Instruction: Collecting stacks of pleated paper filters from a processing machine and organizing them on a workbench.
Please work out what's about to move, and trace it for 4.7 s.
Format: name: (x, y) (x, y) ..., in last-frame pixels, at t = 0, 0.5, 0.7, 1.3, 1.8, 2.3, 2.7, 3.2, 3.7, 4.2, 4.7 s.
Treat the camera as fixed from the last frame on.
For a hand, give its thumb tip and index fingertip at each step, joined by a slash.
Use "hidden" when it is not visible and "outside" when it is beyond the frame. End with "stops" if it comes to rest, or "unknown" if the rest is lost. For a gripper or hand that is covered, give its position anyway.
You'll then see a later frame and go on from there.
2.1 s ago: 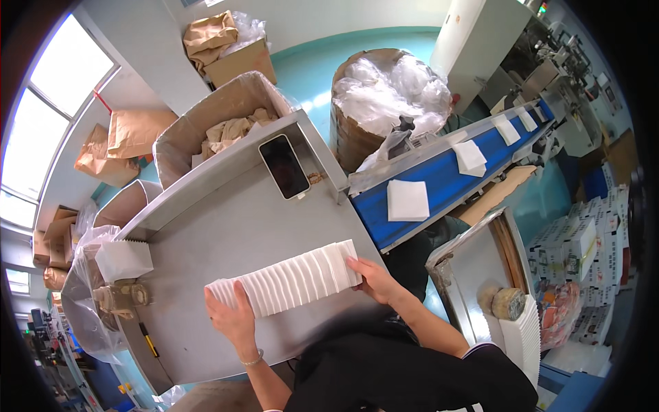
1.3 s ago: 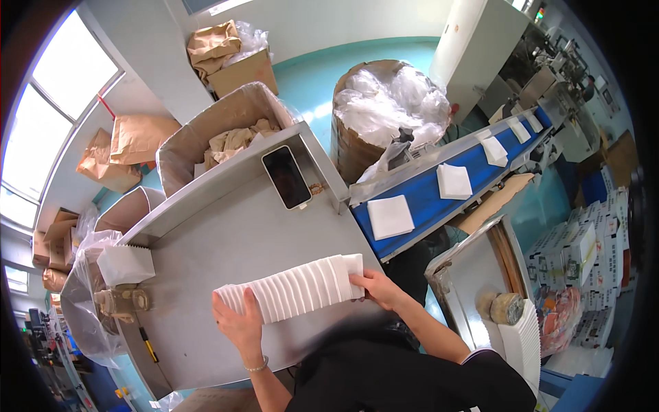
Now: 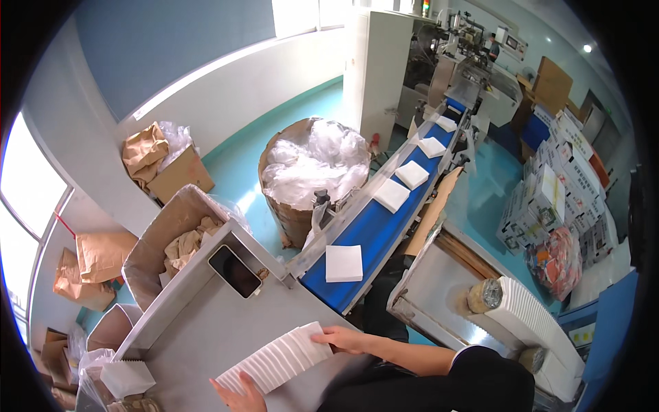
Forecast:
row of white folded paper filters: (276, 362) (275, 357) (277, 359) (283, 354) (281, 353) (283, 352) (281, 353) (282, 350) (287, 346) stops
left hand: (242, 376)/(211, 379) (253, 375)/(218, 377) (250, 373)/(216, 377) (260, 370)/(222, 371) (264, 367)/(225, 368) (266, 365)/(227, 365) (268, 364)/(227, 367) (277, 362)/(234, 362) (285, 361)/(241, 358) stops
right hand: (311, 332)/(307, 336) (305, 330)/(301, 332) (318, 332)/(311, 341) (325, 313)/(319, 315) (317, 325)/(314, 330) (331, 309)/(324, 309) (319, 324)/(314, 329) (313, 325)/(310, 326) (312, 320)/(310, 319) (329, 317)/(324, 316) (322, 326)/(315, 330)

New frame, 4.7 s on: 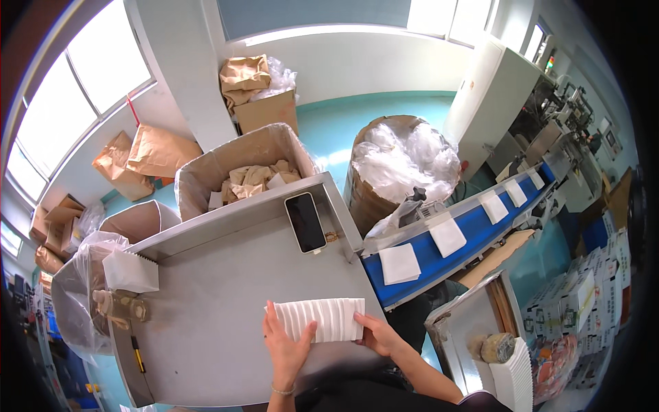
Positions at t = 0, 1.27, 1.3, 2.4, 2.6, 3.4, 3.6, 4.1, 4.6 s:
row of white folded paper filters: (319, 319) (323, 316) (324, 315) (327, 308) (325, 307) (318, 309) (328, 306) (335, 310) (328, 315)
left hand: (311, 325)/(267, 305) (342, 326)/(305, 298) (343, 326)/(306, 297) (341, 323)/(309, 296) (348, 324)/(317, 296) (337, 321)/(300, 295) (330, 317)/(291, 298) (343, 323)/(306, 297) (345, 325)/(308, 300)
right hand: (358, 311)/(348, 312) (358, 304)/(354, 305) (354, 305)/(351, 304) (371, 295)/(362, 296) (351, 305)/(345, 303) (366, 303)/(359, 303) (353, 299)/(348, 299) (365, 298)/(357, 299) (368, 307)/(360, 305)

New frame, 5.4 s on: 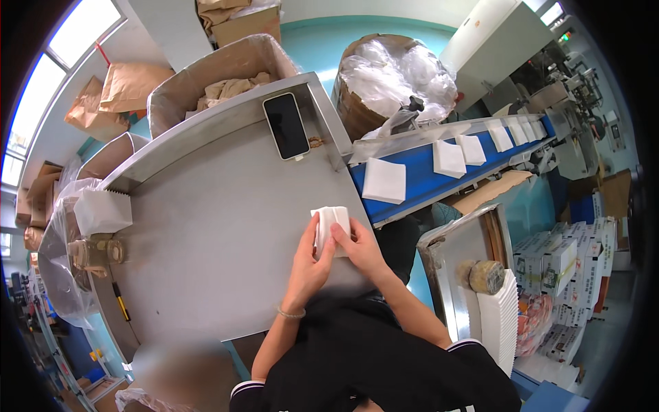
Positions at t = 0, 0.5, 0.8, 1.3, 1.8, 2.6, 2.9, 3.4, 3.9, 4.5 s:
row of white folded paper filters: (332, 229) (328, 228) (333, 230) (349, 255) (366, 229) (327, 230) (334, 226) (390, 171) (478, 223) hidden
tape-wrapped round weight: (487, 276) (487, 276) (487, 276) (487, 276) (487, 276) (487, 276) (487, 276) (487, 276) (487, 276) (467, 275)
left hand: (336, 243)/(315, 216) (341, 248)/(313, 218) (327, 242)/(311, 221) (350, 206)/(358, 182) (343, 232)/(341, 219) (322, 240)/(317, 214) (328, 233)/(324, 215) (376, 173)/(359, 155) (490, 246)/(491, 226) (483, 239)/(469, 236)
right hand: (337, 226)/(333, 222) (338, 230)/(332, 230) (339, 241)/(336, 241) (355, 265)/(356, 255) (367, 245)/(367, 230) (334, 237)/(337, 214) (340, 229)/(340, 210) (407, 322)/(405, 314) (477, 359)/(486, 359) (495, 393)/(501, 396)

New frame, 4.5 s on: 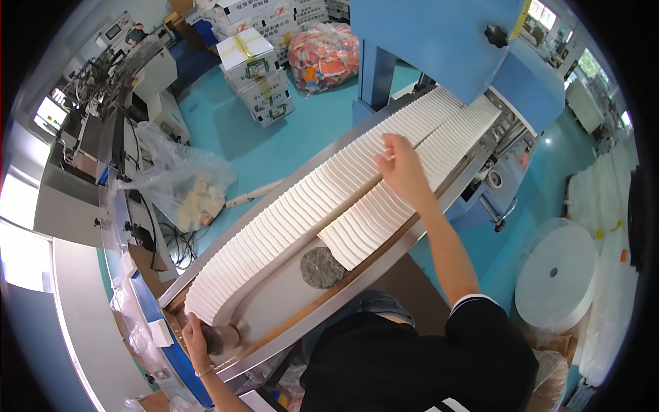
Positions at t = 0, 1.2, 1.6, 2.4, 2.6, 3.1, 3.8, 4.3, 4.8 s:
long row of white folded paper filters: (273, 227) (250, 251) (239, 258) outside outside outside outside stops
left hand: (190, 316)/(199, 321) (178, 311)/(179, 304) (175, 324)/(169, 312) outside outside outside outside outside outside
right hand: (378, 158)/(382, 139) (305, 209)/(318, 197) (292, 218)/(290, 202) outside/(245, 393) outside/(243, 404) (239, 410)/(241, 404) (225, 400)/(229, 398) stops

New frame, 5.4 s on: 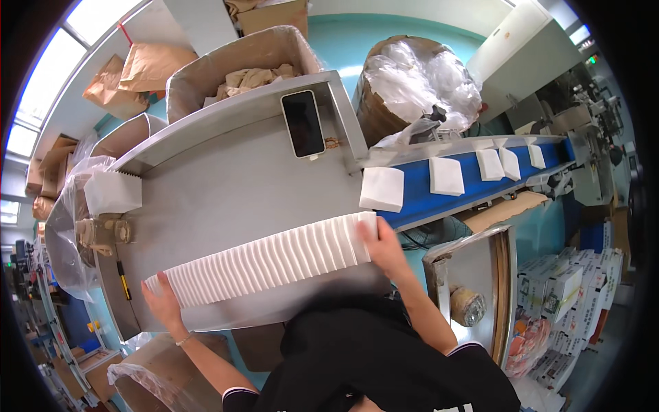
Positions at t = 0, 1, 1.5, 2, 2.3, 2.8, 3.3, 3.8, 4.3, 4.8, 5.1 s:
long row of white folded paper filters: (266, 263) (271, 257) (265, 257) (265, 257) (263, 258) (262, 258) (261, 256) (268, 252) (265, 251) (259, 253) (255, 253)
left hand: (159, 274)/(141, 281) (164, 272)/(146, 280) (167, 272)/(148, 281) (170, 270)/(150, 278) (170, 270)/(151, 278) (176, 269)/(155, 276) (182, 265)/(160, 272) (190, 259)/(162, 267) (191, 258)/(164, 266) (189, 258)/(164, 264) (185, 258)/(162, 265)
right hand: (365, 223)/(360, 220) (374, 225)/(366, 222) (372, 228)/(363, 228) (375, 223)/(368, 221) (349, 237)/(346, 233) (348, 234)/(344, 230) (346, 227)/(342, 224) (361, 220)/(356, 219) (368, 221)/(361, 218) (345, 222)/(334, 238) (327, 229)/(327, 232)

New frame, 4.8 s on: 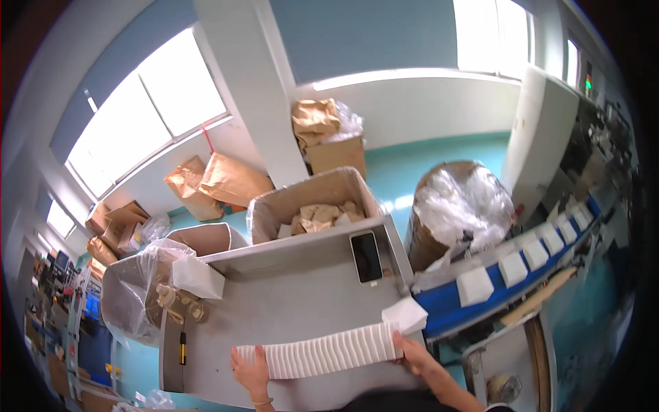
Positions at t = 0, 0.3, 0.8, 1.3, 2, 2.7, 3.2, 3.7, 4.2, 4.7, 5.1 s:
left hand: (259, 348)/(232, 348) (255, 348)/(230, 348) (254, 349)/(228, 349) (256, 349)/(230, 348) (260, 347)/(234, 346) (213, 359)/(226, 344) (221, 355)/(237, 339) (225, 354)/(241, 339) (229, 357)/(244, 342) stops
right hand: (395, 333)/(385, 347) (380, 337)/(380, 342) (398, 342)/(388, 348) (403, 334)/(396, 332) (394, 336)/(393, 333) (385, 338)/(384, 338) (404, 335)/(397, 334) (395, 339)/(388, 337) (390, 339)/(388, 335) (388, 347)/(386, 345) (386, 339)/(387, 331)

